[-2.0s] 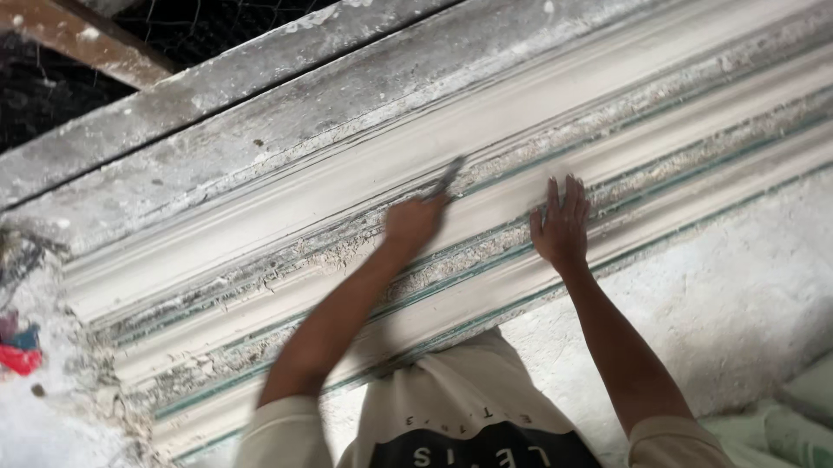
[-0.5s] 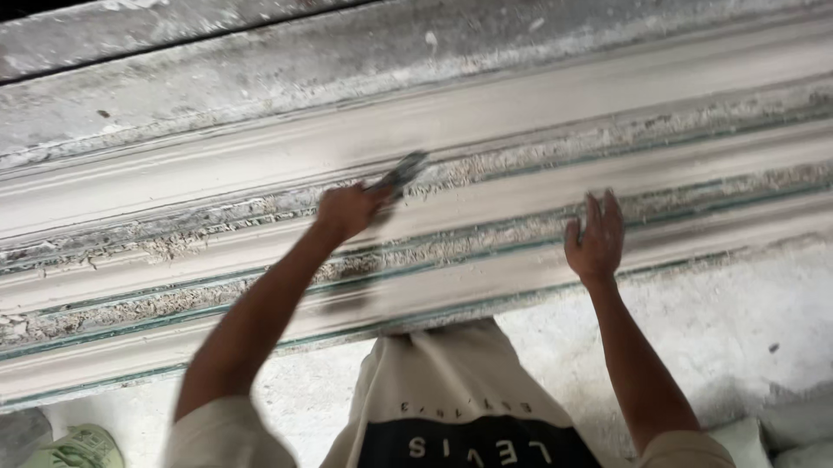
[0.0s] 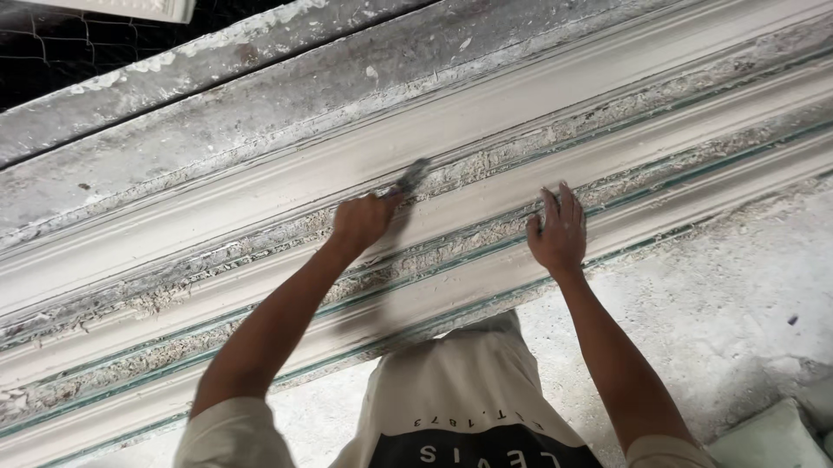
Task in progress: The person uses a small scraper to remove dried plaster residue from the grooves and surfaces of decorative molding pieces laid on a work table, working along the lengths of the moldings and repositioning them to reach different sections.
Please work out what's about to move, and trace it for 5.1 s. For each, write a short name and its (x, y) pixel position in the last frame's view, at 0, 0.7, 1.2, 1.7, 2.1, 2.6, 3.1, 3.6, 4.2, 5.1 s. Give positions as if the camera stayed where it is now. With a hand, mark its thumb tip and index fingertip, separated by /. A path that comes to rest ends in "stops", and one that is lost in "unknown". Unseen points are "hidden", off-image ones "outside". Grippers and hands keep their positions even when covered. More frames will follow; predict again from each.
small metal scraper with purple handle: (406, 182) (455, 172) (594, 125) (576, 123) (597, 121) (633, 108) (658, 98) (702, 73) (695, 66) (743, 55)
left hand: (398, 205)/(406, 193) (454, 195)/(456, 180) (588, 147)/(592, 141) (566, 148)/(565, 147) (583, 146)/(592, 132) (621, 132)/(625, 119) (653, 120)/(653, 109) (689, 95)/(695, 86) (673, 78)/(673, 84) (724, 81)/(725, 80)
right hand: (537, 214)/(545, 189) (662, 163)/(677, 139) (672, 160)/(698, 128) (660, 165)/(685, 138) (765, 123)/(785, 94) (799, 112)/(821, 83) (805, 115)/(821, 85) (812, 112)/(827, 87) stops

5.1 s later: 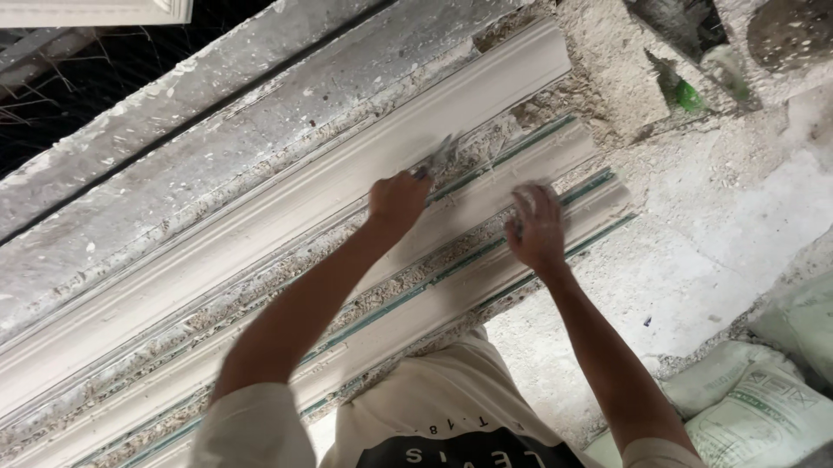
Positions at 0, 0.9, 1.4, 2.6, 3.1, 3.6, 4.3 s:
small metal scraper with purple handle: (433, 161) (518, 124) (496, 147) outside outside outside outside
left hand: (419, 192)/(425, 186) (525, 147)/(519, 137) (482, 177)/(495, 158) outside outside outside outside
right hand: (512, 214)/(518, 189) (527, 200)/(542, 174) (535, 194)/(547, 169) (193, 449)/(182, 452) outside outside outside

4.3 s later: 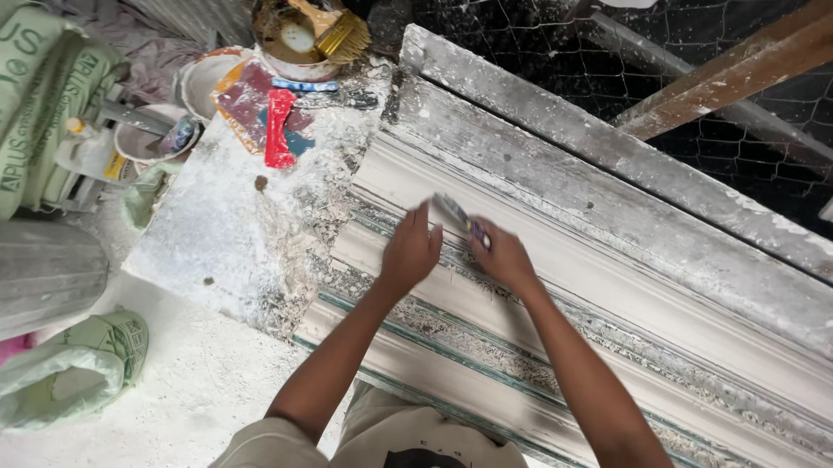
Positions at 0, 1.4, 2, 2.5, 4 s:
small metal scraper with purple handle: (462, 220) (420, 149) (422, 144) (472, 171) (426, 149)
left hand: (439, 227)/(426, 199) (396, 164)/(386, 135) (405, 211)/(395, 185) (407, 217)/(398, 194) (400, 218)/(394, 197)
right hand: (470, 239)/(472, 216) (427, 166)/(431, 157) (427, 146)/(432, 154) (476, 167)/(486, 179) (422, 152)/(431, 143)

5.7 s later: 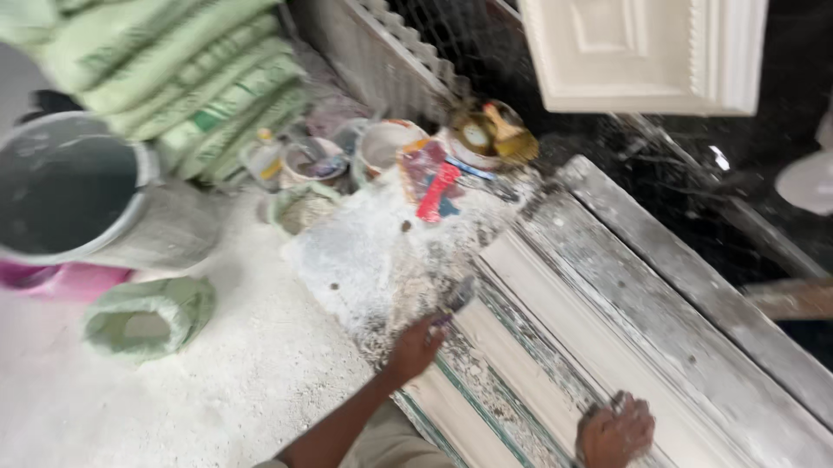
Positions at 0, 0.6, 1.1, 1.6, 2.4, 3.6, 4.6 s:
small metal scraper with purple handle: (453, 306) (502, 233) (552, 279) (567, 295) (576, 316) (495, 386) (520, 375)
left hand: (444, 333)/(441, 321) (484, 233)/(498, 222) (538, 276)/(546, 271) (543, 288)/(553, 289) (559, 295)/(554, 290) (490, 416)/(480, 396) (512, 401)/(506, 381)
right hand: (607, 405)/(630, 389) (606, 432)/(626, 420) (602, 433)/(624, 419) (599, 432)/(620, 419) (596, 431)/(618, 417) (591, 428)/(601, 408) (637, 444)/(629, 446)

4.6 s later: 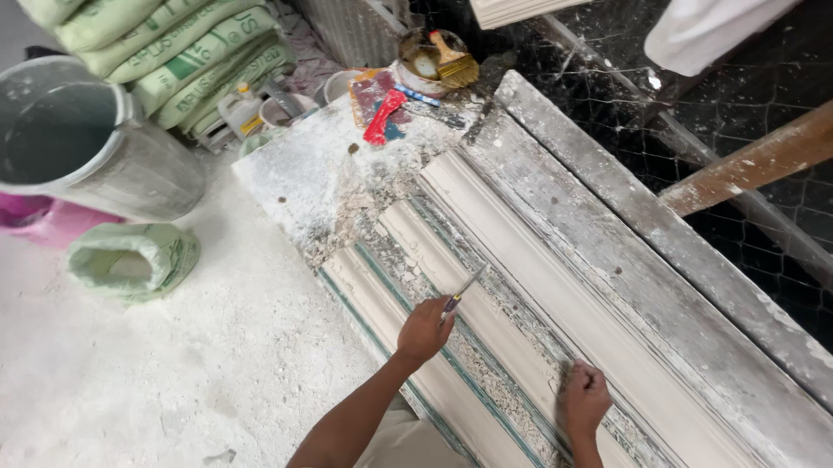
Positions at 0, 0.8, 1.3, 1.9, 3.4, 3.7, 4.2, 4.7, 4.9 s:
small metal scraper with purple handle: (461, 292) (478, 187) (580, 292) (623, 333) (658, 378) (503, 210) (719, 424) (625, 324) (708, 410)
left hand: (451, 316)/(447, 299) (465, 182)/(472, 178) (561, 284)/(565, 286) (604, 329)/(607, 326) (642, 362)/(631, 361) (498, 207)/(503, 201) (694, 412)/(689, 408) (624, 323)/(609, 308) (694, 401)/(677, 389)
right hand: (577, 365)/(571, 370) (608, 429)/(631, 420) (609, 430)/(632, 419) (605, 433)/(629, 422) (595, 427)/(623, 417) (588, 419)/(616, 417) (601, 430)/(622, 420) outside outside

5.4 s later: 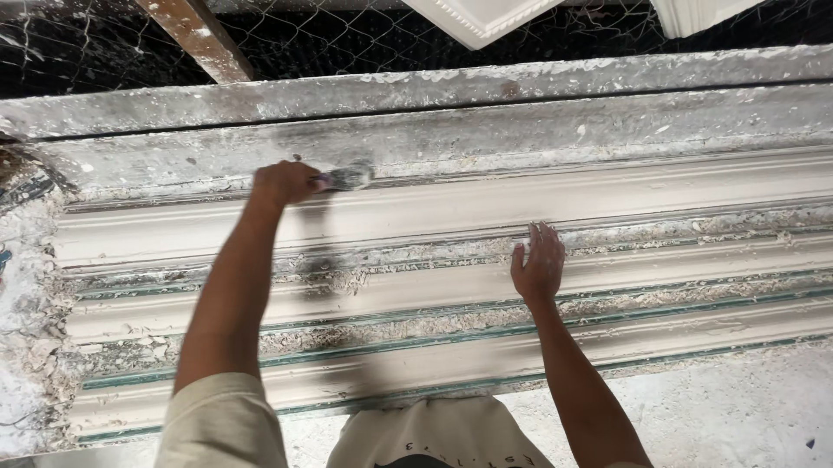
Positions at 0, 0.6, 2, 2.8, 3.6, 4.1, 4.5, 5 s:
small metal scraper with purple handle: (338, 179) (407, 187) (508, 169) (423, 174) (451, 170) (561, 153) (545, 171) (565, 169)
left hand: (332, 188)/(328, 180) (384, 194)/(399, 183) (498, 172)/(486, 174) (422, 176)/(419, 165) (446, 174)/(437, 164) (557, 148)/(535, 138) (536, 172)/(527, 165) (550, 171)/(546, 163)
right hand: (521, 241)/(534, 221) (520, 247)/(531, 226) (568, 243)/(575, 220) (654, 232)/(664, 210) (651, 231)/(665, 208) (646, 229)/(660, 207) (654, 235)/(662, 211) (714, 232)/(718, 212)

